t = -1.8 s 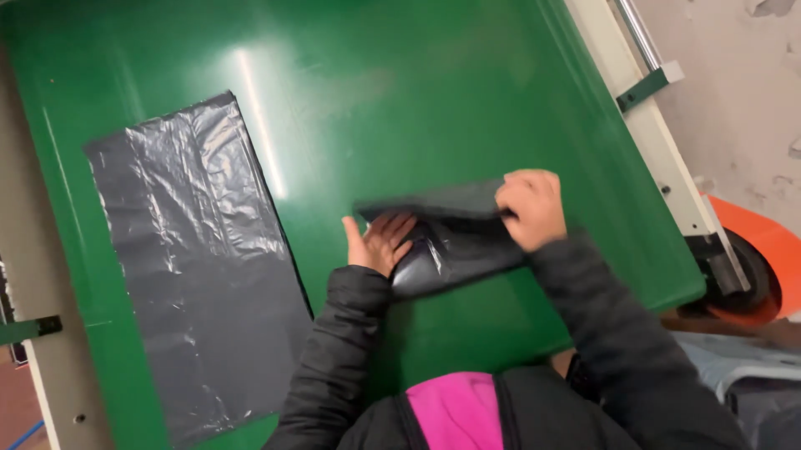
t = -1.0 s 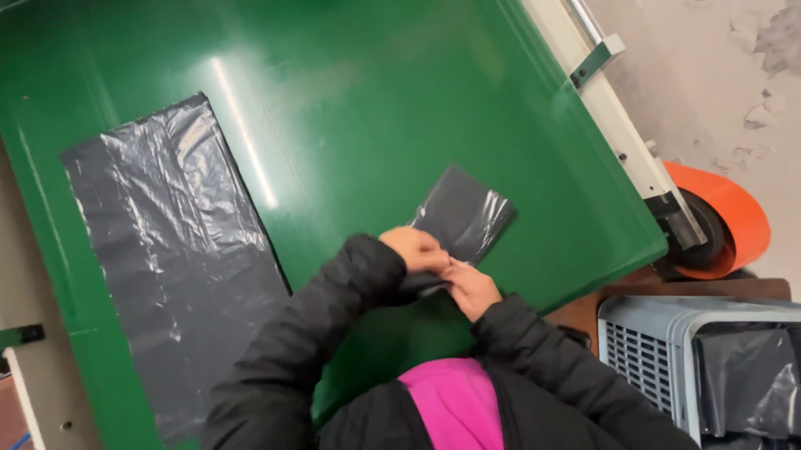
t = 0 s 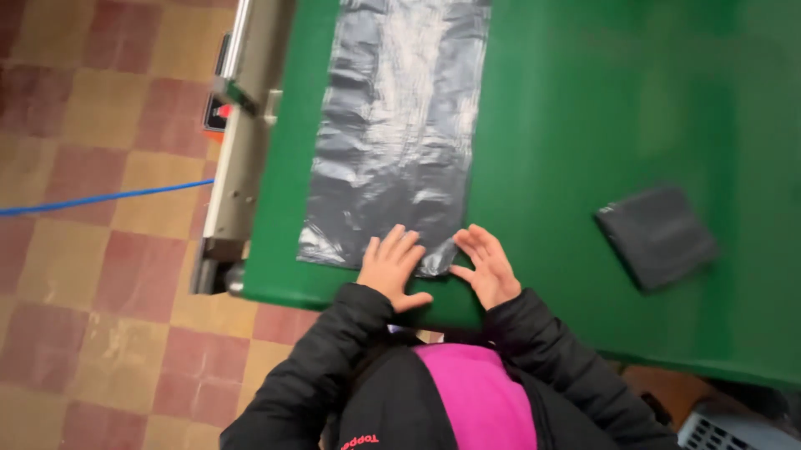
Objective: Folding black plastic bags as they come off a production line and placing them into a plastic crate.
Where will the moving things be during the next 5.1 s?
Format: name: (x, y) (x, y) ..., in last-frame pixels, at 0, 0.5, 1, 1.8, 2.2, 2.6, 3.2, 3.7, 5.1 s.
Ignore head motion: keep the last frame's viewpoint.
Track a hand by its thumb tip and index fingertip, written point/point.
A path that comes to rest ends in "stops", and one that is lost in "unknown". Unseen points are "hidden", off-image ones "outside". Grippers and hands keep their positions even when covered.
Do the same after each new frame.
black plastic bag: (657, 238) (657, 238) (657, 238) (657, 238) (657, 238) (657, 238) (657, 238) (517, 208) (685, 406)
black plastic bag: (398, 131) (346, 199) (397, 203) (385, 153) (370, 149) (368, 184) (380, 214) (540, 239) outside
left hand: (430, 289)/(420, 240) (350, 313)/(352, 303) (368, 143)/(366, 137) (337, 131)/(368, 144) (319, 154)/(309, 132) (359, 235)/(354, 232) (363, 198)/(346, 189) (502, 211)/(487, 205) (605, 332)/(619, 309)
right hand: (496, 261)/(477, 227) (449, 315)/(443, 304) (479, 186)/(487, 170) (446, 147)/(444, 135) (444, 196)/(437, 187) (367, 253)/(357, 236) (405, 238)/(409, 233) (543, 233)/(580, 227) (756, 449)/outside

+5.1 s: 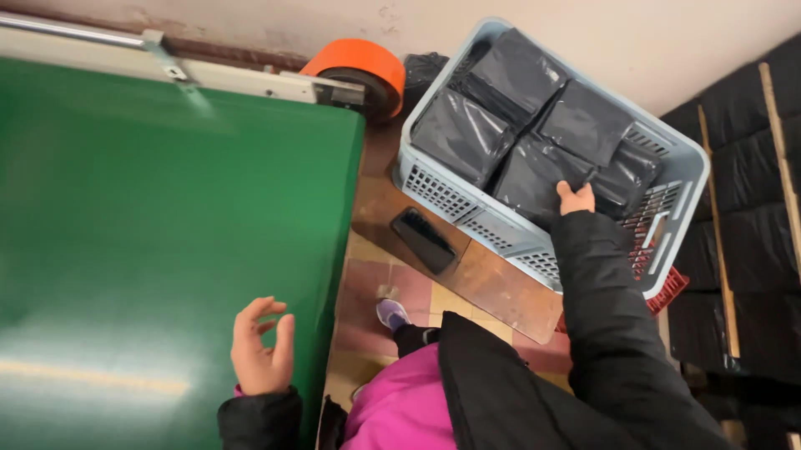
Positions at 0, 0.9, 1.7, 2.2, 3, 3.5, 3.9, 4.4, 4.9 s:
black plastic bag: hidden outside outside (36, 391) (164, 326) (120, 346) (139, 339) (139, 336) (212, 300)
left hand: (287, 319)/(266, 300) (226, 433)/(203, 427) (226, 402)/(176, 390) outside (38, 337)/(34, 343) (6, 394)/(80, 346) (48, 405)/(64, 378) (113, 417)/(105, 418) (153, 346)/(165, 347)
right hand: (560, 178)/(571, 172) (253, 365)/(225, 344) (235, 350)/(202, 346) (247, 376)/(236, 377) (112, 260)/(101, 244) (109, 306)/(82, 308) (165, 330)/(144, 337) (163, 355)/(126, 359) (228, 317)/(221, 316)

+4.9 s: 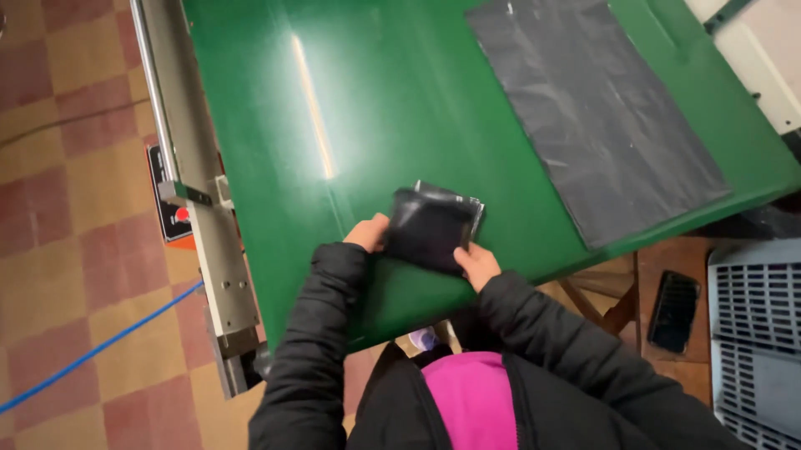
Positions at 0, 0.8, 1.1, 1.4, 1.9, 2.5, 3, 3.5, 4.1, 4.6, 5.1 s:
black plastic bag: (433, 228) (361, 266) (361, 266) (361, 266) (361, 266) (361, 266) (361, 266) (361, 266) (361, 266) (439, 202) (449, 224)
black plastic bag: (591, 112) (591, 112) (618, 90) (648, 69) (586, 96) (600, 78) (609, 74) (596, 115) (623, 127) (467, 205) (467, 213)
left hand: (402, 228)/(399, 234) (549, 262)/(558, 221) (546, 232)/(551, 220) (539, 187)/(539, 171) (481, 107)/(462, 102) (462, 138)/(464, 146) (528, 184)/(522, 182) (532, 148)/(515, 161) (571, 140)/(559, 137) (425, 203)/(412, 201) (435, 207)/(414, 204)
right hand: (453, 254)/(445, 247) (556, 244)/(562, 232) (612, 235)/(614, 202) (672, 136)/(667, 126) (558, 67)/(557, 48) (616, 130)/(608, 121) (558, 177)/(548, 151) (575, 187)/(566, 177) (599, 175)/(605, 168) (479, 218)/(480, 195) (467, 222)/(482, 179)

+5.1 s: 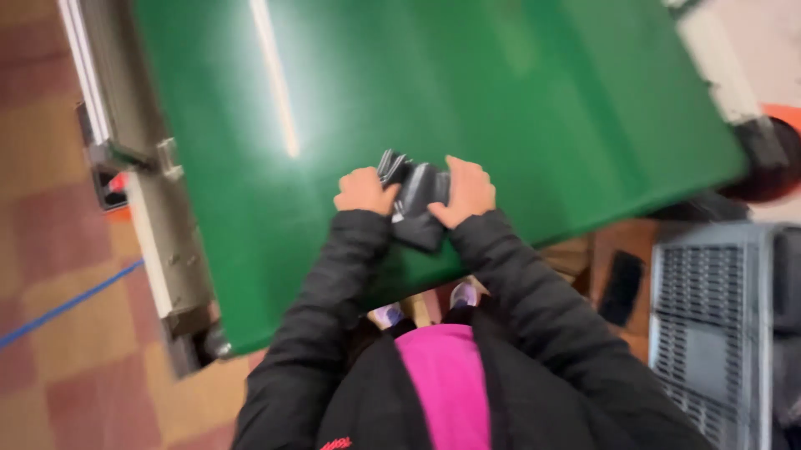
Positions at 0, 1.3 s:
left hand: (396, 187)/(374, 183) (527, 290)/(525, 277)
right hand: (427, 206)/(446, 161) (792, 344)/(789, 341)

